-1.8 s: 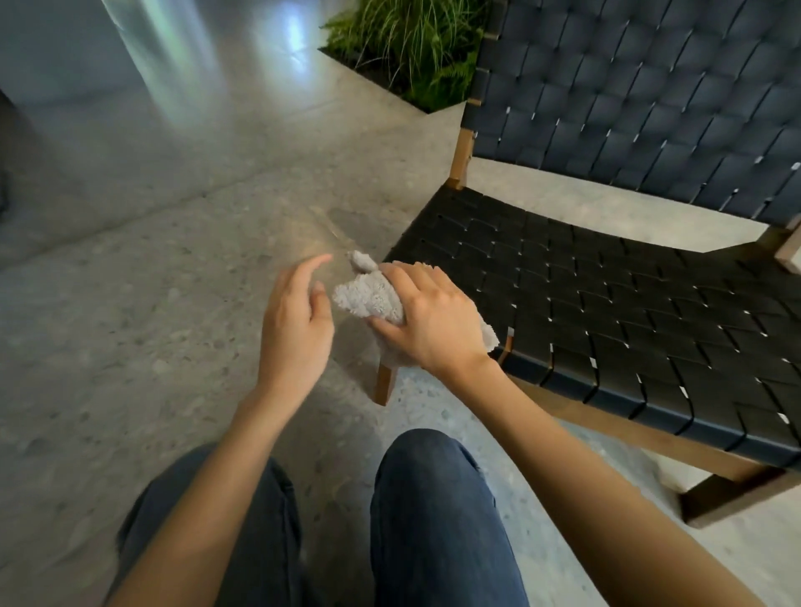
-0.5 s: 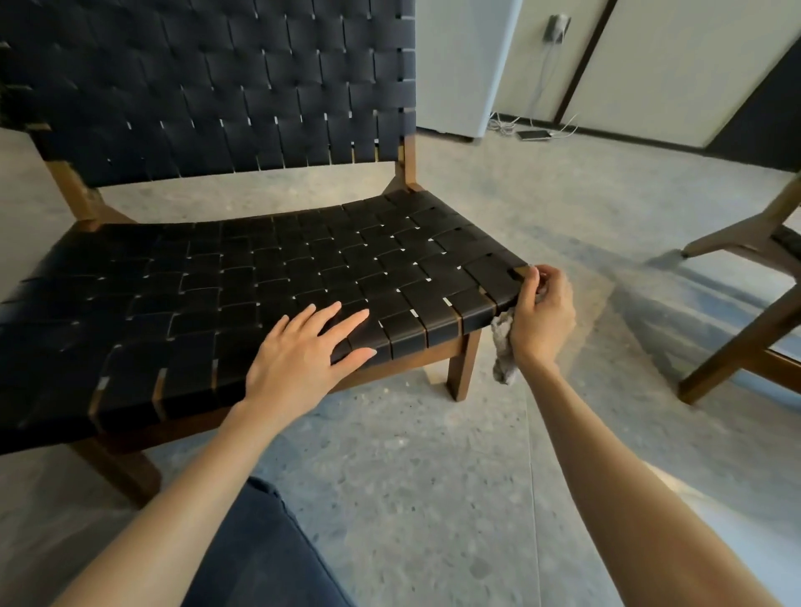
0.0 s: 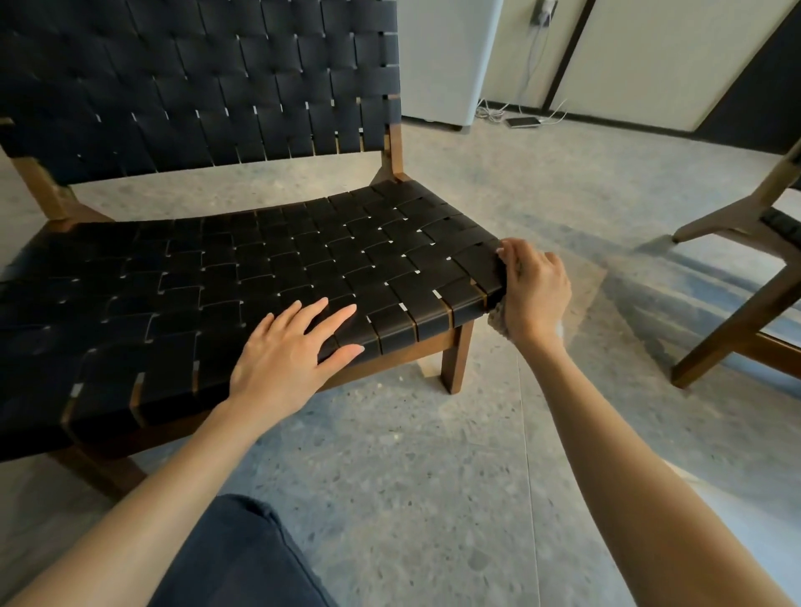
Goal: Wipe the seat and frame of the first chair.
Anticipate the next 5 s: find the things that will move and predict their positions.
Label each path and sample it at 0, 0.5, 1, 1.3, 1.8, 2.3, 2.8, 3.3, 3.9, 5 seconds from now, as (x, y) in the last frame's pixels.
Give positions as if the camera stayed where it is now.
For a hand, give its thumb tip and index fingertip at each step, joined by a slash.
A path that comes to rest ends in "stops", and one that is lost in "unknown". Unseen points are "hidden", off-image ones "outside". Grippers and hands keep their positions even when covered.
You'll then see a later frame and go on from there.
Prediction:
grey cleaning cloth: (501, 320) (397, 338) (351, 441) (272, 497) (173, 492) (199, 502) (227, 477) (196, 426) (175, 427) (421, 351)
left hand: (354, 346)/(349, 300) (351, 373)/(359, 326) (344, 443)/(349, 425) (263, 457)/(269, 448) (124, 476)/(142, 466) (188, 479)/(181, 444) (110, 468)/(117, 458) (141, 423)/(116, 398) (136, 436)/(143, 409) (407, 342)/(406, 323)
right hand: (508, 253)/(505, 251) (404, 290)/(401, 291) (367, 419)/(374, 391) (309, 467)/(308, 460) (179, 491)/(204, 474) (210, 479)/(205, 475) (286, 403)/(282, 407) (251, 393)/(263, 380) (186, 437)/(169, 394) (433, 354)/(429, 322)

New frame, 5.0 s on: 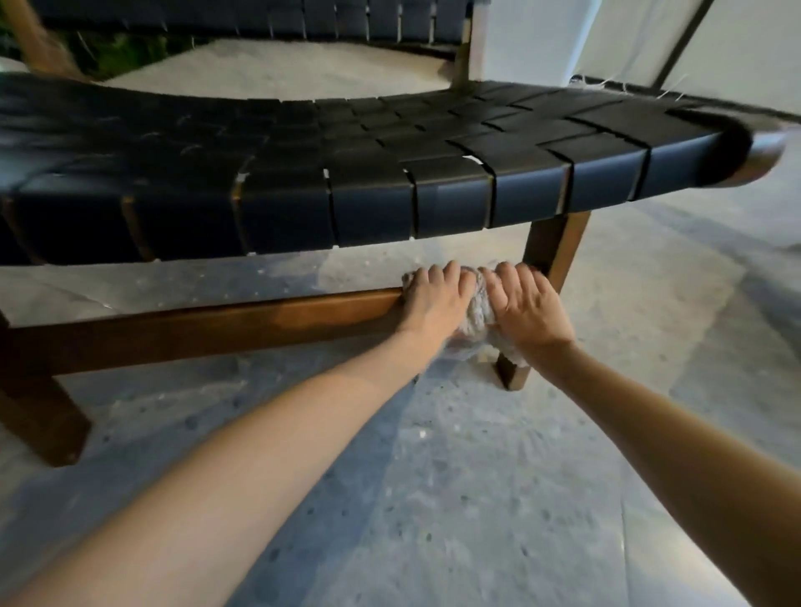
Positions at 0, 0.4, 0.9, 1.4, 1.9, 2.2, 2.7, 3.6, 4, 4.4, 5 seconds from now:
grey cleaning cloth: (476, 313) (432, 309) (188, 336) (75, 360) outside outside outside outside outside (18, 430) (36, 425)
left hand: (456, 294)/(459, 266) (386, 310)/(404, 281) (135, 350)/(148, 301) outside/(32, 333) outside outside outside outside outside outside/(7, 404) (31, 437)/(38, 442)
right hand: (492, 322)/(493, 272) (457, 312)/(465, 271) (230, 344)/(211, 292) (125, 370)/(79, 309) (8, 397)/(25, 381) outside outside outside outside (20, 469)/(30, 395) (39, 458)/(38, 394)

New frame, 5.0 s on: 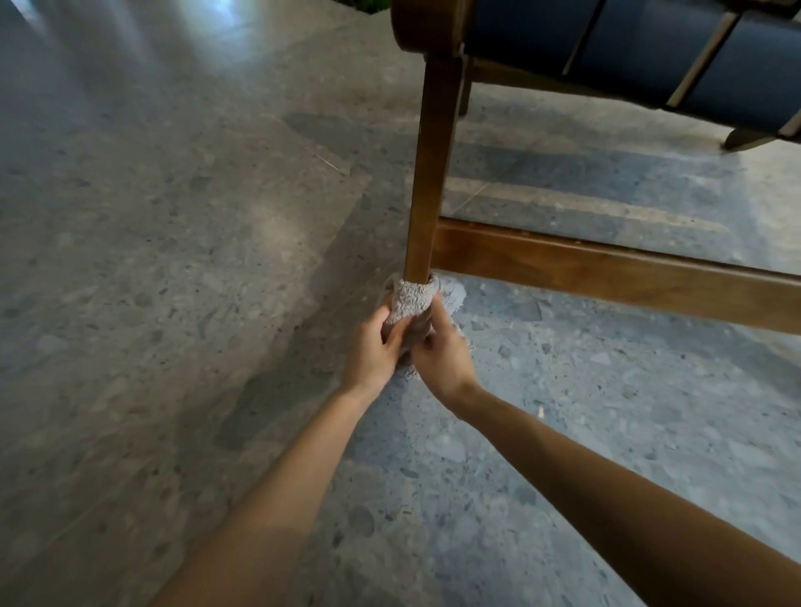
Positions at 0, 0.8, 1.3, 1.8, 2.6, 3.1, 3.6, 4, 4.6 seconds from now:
grey cleaning cloth: (416, 310) (637, 351) outside outside outside outside outside outside outside
left hand: (407, 319)/(411, 325) (658, 352)/(622, 302) outside outside outside outside outside outside outside
right hand: (417, 339)/(422, 285) (670, 358)/(680, 358) outside outside outside outside outside outside outside

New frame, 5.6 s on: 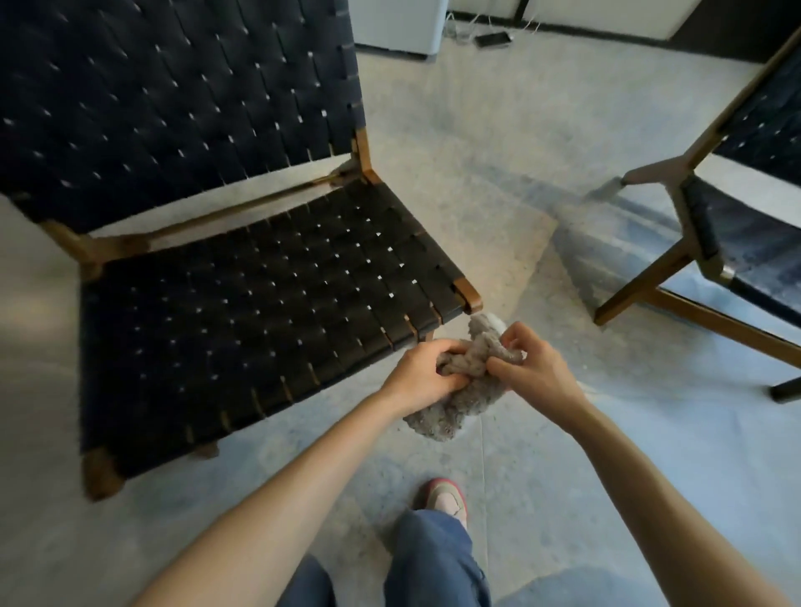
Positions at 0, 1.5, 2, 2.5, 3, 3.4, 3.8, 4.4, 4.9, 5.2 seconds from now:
grey cleaning cloth: (466, 379) hidden outside outside outside outside outside outside outside outside

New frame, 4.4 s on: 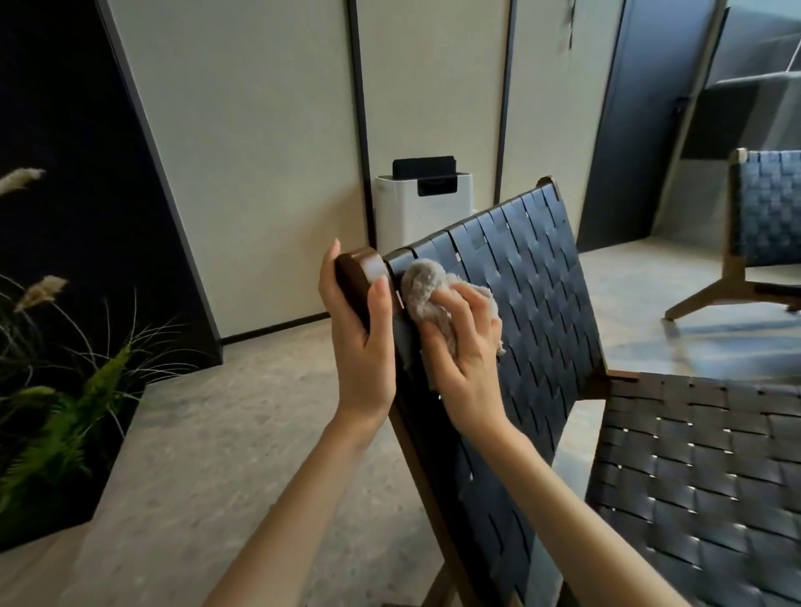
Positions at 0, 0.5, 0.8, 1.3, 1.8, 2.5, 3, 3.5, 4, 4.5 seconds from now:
grey cleaning cloth: (438, 307) (455, 304) (489, 405) (527, 530) (431, 306) (523, 517) (457, 264) (465, 266) (518, 408) (497, 322)
left hand: (378, 281)/(342, 244) (377, 308)/(330, 270) (417, 351)/(354, 309) (424, 376)/(363, 336) (364, 359)/(337, 302) (432, 402)/(374, 349) (424, 296)/(417, 230) (410, 269)/(402, 246) (446, 306)/(444, 262) (458, 307)/(450, 263)
right hand: (430, 321)/(427, 293) (424, 313)/(417, 269) (464, 427)/(456, 385) (536, 521)/(527, 478) (402, 310)/(399, 254) (518, 534)/(507, 500) (470, 271)/(465, 221) (432, 253)/(432, 225) (507, 419)/(509, 388) (469, 304)/(470, 275)

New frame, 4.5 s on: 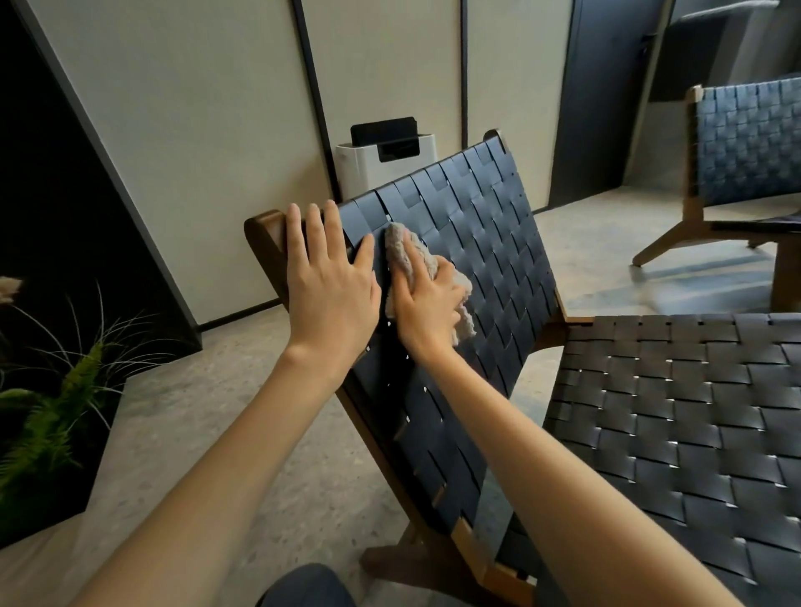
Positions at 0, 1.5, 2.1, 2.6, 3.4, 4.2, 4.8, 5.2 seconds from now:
grey cleaning cloth: (428, 275) (462, 286) (474, 309) (472, 300) (441, 196) (512, 368) (455, 194) (504, 299)
left hand: (377, 262)/(369, 219) (402, 259)/(400, 212) (409, 257)/(408, 211) (410, 258)/(406, 212) (418, 232)/(399, 177) (425, 238)/(420, 195) (421, 236)/(416, 189) (421, 233)/(415, 186)
right hand: (398, 260)/(400, 231) (439, 287)/(442, 267) (464, 298)/(472, 268) (452, 299)/(456, 273) (432, 199)/(436, 160) (510, 371)/(516, 353) (417, 180)/(417, 160) (485, 293)/(490, 270)

